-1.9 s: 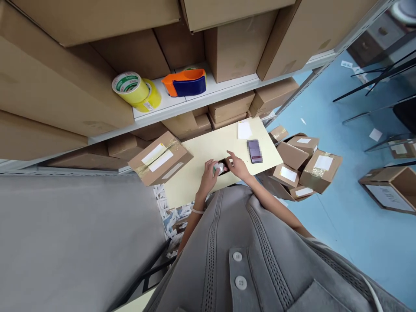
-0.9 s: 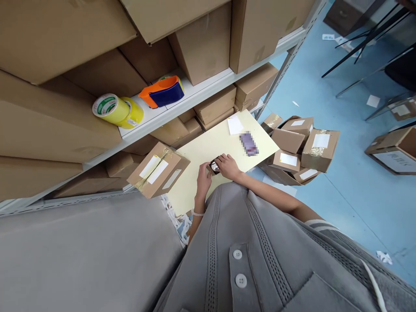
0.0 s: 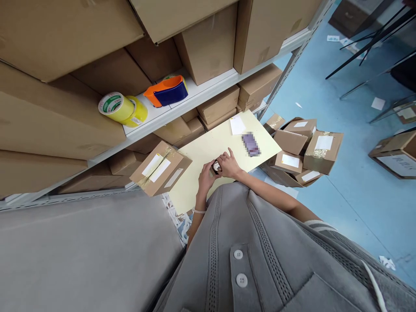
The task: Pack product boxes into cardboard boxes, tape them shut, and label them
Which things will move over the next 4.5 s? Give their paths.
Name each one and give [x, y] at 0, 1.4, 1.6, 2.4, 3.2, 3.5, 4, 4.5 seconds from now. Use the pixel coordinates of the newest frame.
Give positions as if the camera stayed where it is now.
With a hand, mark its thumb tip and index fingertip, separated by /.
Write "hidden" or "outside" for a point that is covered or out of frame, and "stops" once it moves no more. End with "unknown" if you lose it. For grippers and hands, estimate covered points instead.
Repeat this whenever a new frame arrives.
small green and white product box: [216, 169] [199, 143] [199, 144] [184, 155] stops
pink bottle: [216, 166] hidden [255, 147] [206, 121] [155, 148] [158, 141] [177, 162] [171, 147]
left hand: [218, 174]/[215, 161] [201, 145]/[190, 139] [200, 144]/[190, 139] [206, 150]/[184, 129] [132, 164]/[137, 153] [142, 173]/[137, 153] [169, 178]/[120, 156] [184, 162]/[162, 146]

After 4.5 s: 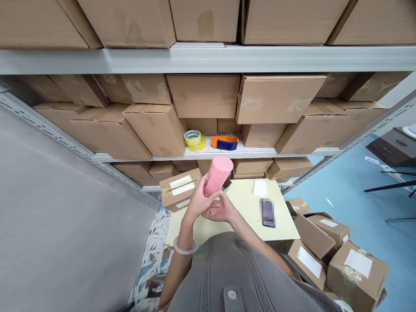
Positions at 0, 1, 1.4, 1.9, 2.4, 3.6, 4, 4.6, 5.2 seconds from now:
small green and white product box: [227, 183] [227, 183] [227, 183] [227, 183] [227, 183] [227, 183] [227, 183] [226, 179] [231, 190]
pink bottle: [217, 177] [218, 184] [225, 172] [223, 178] [219, 183] [209, 193] [236, 197] [260, 216] [247, 203]
left hand: [219, 191]/[211, 173] [215, 192]/[211, 177] [213, 188]/[194, 171] [224, 198]/[218, 179] [216, 197]/[211, 183] [216, 191]/[200, 174] [226, 194]/[218, 178] [225, 190]/[224, 183] [228, 202]/[230, 195]
right hand: [212, 188]/[210, 196] [229, 175]/[229, 174] [242, 170]/[236, 174] [215, 188]/[212, 194] [240, 171]/[232, 174] [219, 198]/[211, 204] [249, 202]/[245, 205] [276, 224]/[281, 224] [265, 204]/[269, 204]

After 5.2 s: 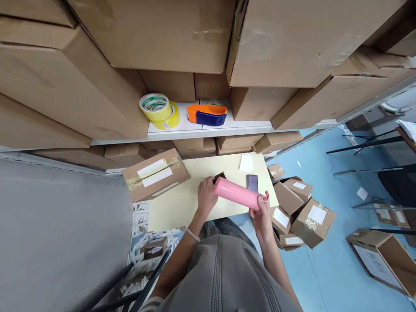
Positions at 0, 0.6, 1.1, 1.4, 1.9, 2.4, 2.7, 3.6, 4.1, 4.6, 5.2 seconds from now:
small green and white product box: [218, 179] [220, 197] stops
pink bottle: [238, 194] [240, 203] [235, 198] [229, 199] [223, 198] [221, 200] [221, 200] [221, 198] [222, 199] hidden hidden
left hand: [214, 189]/[216, 181] [224, 208]/[220, 189] [224, 206]/[221, 190] [223, 206]/[221, 189] [221, 206]/[223, 192] [221, 206]/[220, 192] [220, 206]/[219, 193] [219, 206]/[221, 195] [222, 207]/[211, 189] [219, 209]/[219, 201] [220, 202]/[211, 192]
right hand: [259, 198]/[261, 193] [255, 202]/[260, 197] [240, 200]/[245, 188] [230, 203]/[232, 191] [226, 202]/[226, 194] [220, 200]/[217, 198] [220, 201]/[218, 201] [221, 199]/[220, 196] [236, 195]/[236, 193] [229, 203]/[225, 198] [227, 198]/[230, 194]

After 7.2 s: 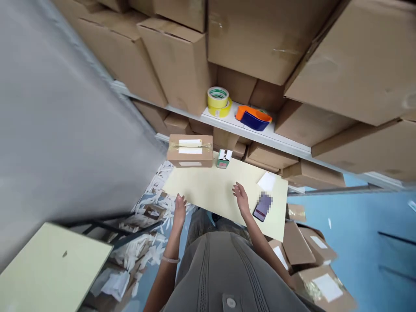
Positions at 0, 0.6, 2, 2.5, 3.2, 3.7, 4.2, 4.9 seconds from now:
left hand: [178, 195]/[178, 192] outside unknown
right hand: [236, 187]/[235, 183] [185, 258]/[182, 246] unknown

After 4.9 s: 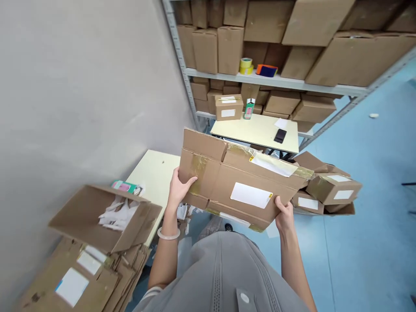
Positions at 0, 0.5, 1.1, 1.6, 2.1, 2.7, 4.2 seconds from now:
foldable cardboard box with white labels: [240, 182] [261, 144] [245, 126] [248, 116] [250, 117] [249, 113] [256, 111]
left hand: [195, 177]/[185, 167] [229, 133]/[224, 128] [224, 121]/[219, 120] [226, 108]/[221, 112] [234, 97]/[227, 101] [233, 106]/[232, 109] [243, 100]/[242, 98]
right hand: [276, 196]/[275, 192] [284, 150]/[284, 153] [269, 122]/[271, 126] [270, 113]/[270, 117] [271, 115]/[271, 120] [276, 98]/[273, 104] [277, 104]/[276, 112]

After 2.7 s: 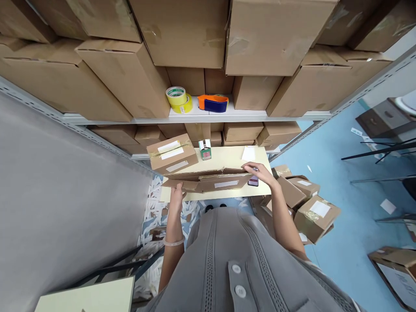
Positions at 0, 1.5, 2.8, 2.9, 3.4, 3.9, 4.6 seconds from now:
foldable cardboard box with white labels: [209, 181] [220, 176] [220, 172] [220, 174] stops
left hand: [181, 183]/[181, 181] [194, 174]/[192, 162] [207, 194]/[206, 189] [207, 194]/[206, 190] [207, 181]/[202, 179] [207, 179]/[190, 168] [205, 179]/[189, 169]
right hand: [245, 168]/[242, 170] [247, 168]/[247, 174] [233, 169]/[231, 159] [233, 170]/[231, 161] [245, 163]/[238, 165] [245, 162]/[242, 156] [241, 173]/[246, 167]

